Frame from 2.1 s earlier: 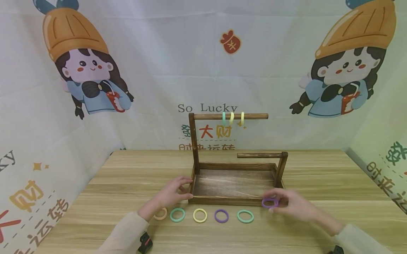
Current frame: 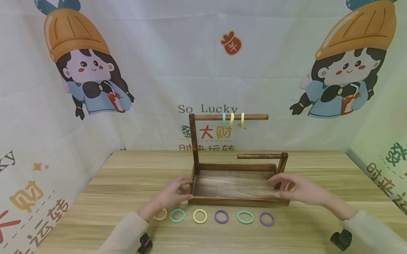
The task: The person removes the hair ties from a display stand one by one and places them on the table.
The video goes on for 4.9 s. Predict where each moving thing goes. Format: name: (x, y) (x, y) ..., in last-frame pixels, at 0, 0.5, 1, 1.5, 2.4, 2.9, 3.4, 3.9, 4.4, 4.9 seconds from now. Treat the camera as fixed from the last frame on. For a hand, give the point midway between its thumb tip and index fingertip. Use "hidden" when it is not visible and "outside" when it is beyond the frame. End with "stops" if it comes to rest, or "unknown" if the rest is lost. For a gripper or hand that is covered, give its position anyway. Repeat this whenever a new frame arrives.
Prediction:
yellow hair tie: (242, 119) (242, 119) (242, 119) (242, 119) (242, 119) (242, 119) (242, 119) (243, 119) (246, 118) (258, 116)
right hand: (262, 184) (271, 164) (275, 148) (274, 131) (253, 112) (242, 113) (234, 118) (232, 119) (237, 118) (246, 116)

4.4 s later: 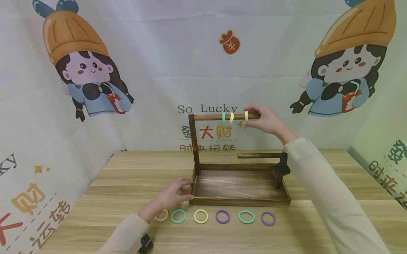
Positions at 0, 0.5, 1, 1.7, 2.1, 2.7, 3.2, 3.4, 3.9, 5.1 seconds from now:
yellow hair tie: (246, 117) (258, 115) (267, 115) (281, 114) (285, 116) (286, 121) (286, 127) (286, 130) (286, 136) (292, 153)
right hand: (236, 117) (246, 115) (254, 114) (267, 114) (271, 115) (272, 120) (272, 126) (272, 128) (272, 133) (278, 149)

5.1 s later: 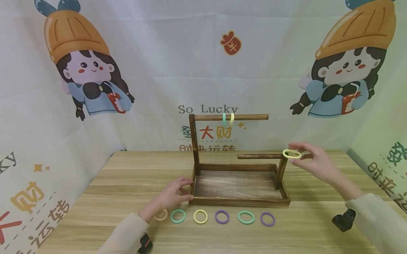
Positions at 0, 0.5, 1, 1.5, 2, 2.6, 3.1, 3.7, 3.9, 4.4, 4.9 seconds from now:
yellow hair tie: (292, 154) (292, 166) (293, 181) (291, 194) (290, 206) (290, 214) (290, 217) stops
right hand: (278, 150) (279, 162) (280, 175) (278, 189) (277, 200) (277, 208) (276, 211) (276, 211) (276, 207) (279, 188) (285, 163)

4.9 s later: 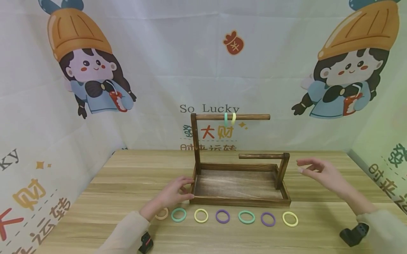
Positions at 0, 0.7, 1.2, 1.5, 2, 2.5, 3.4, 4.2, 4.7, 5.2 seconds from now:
yellow hair tie: (234, 119) (234, 119) (234, 119) (234, 119) (234, 119) (234, 119) (234, 119) (233, 119) (235, 118) (244, 117)
right hand: (286, 163) (285, 135) (272, 119) (264, 112) (248, 108) (235, 111) (226, 118) (224, 119) (225, 119) (233, 119)

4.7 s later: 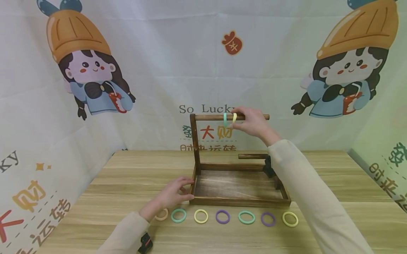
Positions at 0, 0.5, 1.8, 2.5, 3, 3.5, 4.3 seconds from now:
yellow hair tie: (235, 119) (244, 117) (267, 116) (278, 119) (283, 123) (287, 127) (291, 134)
right hand: (224, 119) (233, 119) (254, 117) (263, 119) (268, 123) (271, 126) (274, 134)

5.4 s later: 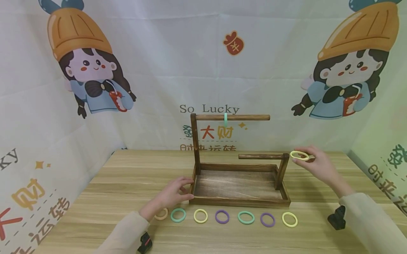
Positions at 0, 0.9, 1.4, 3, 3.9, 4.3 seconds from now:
yellow hair tie: (300, 156) (304, 176) (307, 190) (312, 214) stops
right hand: (282, 153) (287, 173) (289, 185) (293, 208) (291, 174) (289, 161)

